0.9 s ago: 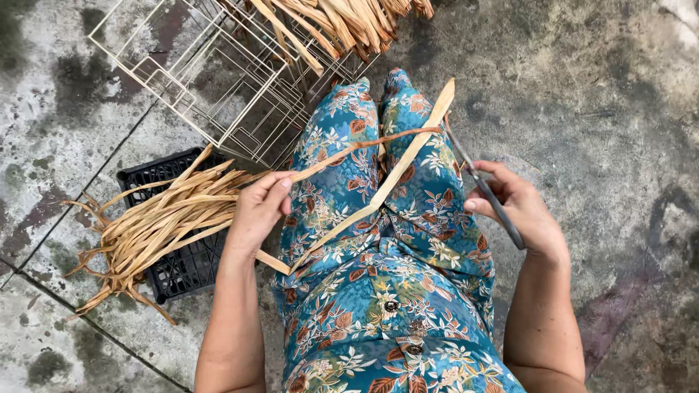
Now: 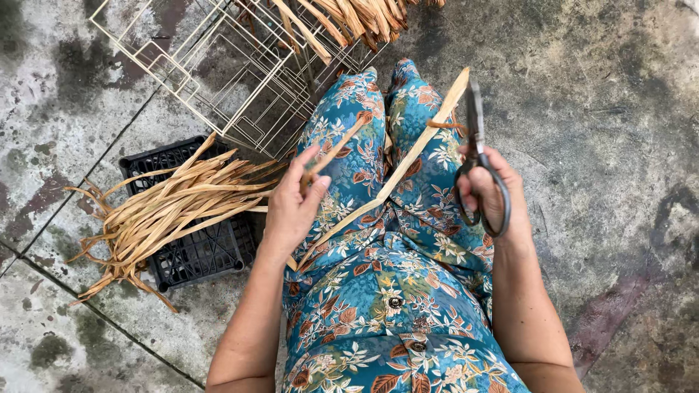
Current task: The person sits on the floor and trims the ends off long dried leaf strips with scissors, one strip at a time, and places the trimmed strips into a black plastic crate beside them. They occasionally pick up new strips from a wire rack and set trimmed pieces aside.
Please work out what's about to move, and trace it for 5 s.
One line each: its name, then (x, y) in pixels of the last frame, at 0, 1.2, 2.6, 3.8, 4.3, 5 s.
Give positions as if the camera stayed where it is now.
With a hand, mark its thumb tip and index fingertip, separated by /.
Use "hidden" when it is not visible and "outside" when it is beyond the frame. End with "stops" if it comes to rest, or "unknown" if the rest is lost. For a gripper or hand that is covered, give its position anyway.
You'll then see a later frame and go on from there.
black metal scissors: (477, 156) (462, 133) (407, 124) (435, 158) (421, 173) (450, 169)
long dried leaf strip: (328, 236) outside hidden hidden hidden hidden
long dried leaf strip: hidden hidden outside (259, 194) (303, 212) (318, 216)
left hand: (332, 182)/(324, 155) outside (254, 53)/(256, 32) (359, 138)/(358, 105) (390, 153)/(393, 138) (419, 154)/(418, 144)
right hand: (467, 171)/(460, 153) (461, 144)/(454, 133) (402, 139)/(393, 122) (416, 198)/(422, 138) (393, 223)/(416, 148) (420, 204)/(436, 153)

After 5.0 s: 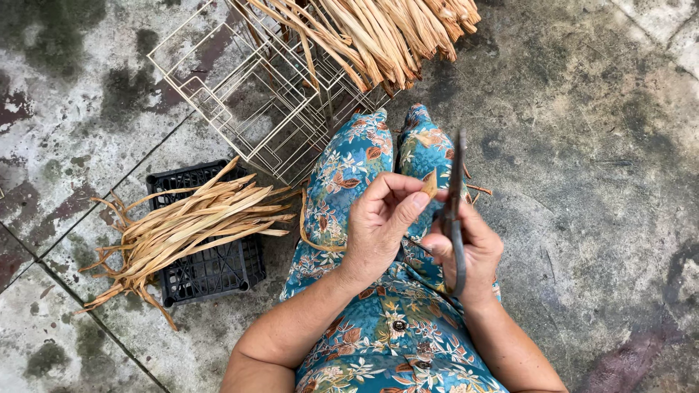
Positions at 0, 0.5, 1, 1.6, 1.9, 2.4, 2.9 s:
black metal scissors: (452, 213) (586, 204) (664, 249) (556, 203) (473, 225) (489, 198) (501, 188)
long dried leaf strip: (325, 248) (418, 228) (444, 201) (376, 237) (387, 249) (390, 251) (358, 226)
left hand: (423, 198)/(423, 188) (465, 267)/(473, 261) (260, 149)/(275, 139) (320, 170)/(341, 153) (370, 195)/(387, 181) (356, 182)/(363, 164) (427, 249)/(425, 220)
right hand: (422, 243)/(440, 197) (528, 215)/(560, 188) outside/(677, 251) (523, 209)/(553, 171) (456, 251)/(467, 196) (467, 224)/(477, 187) (484, 202)/(490, 177)

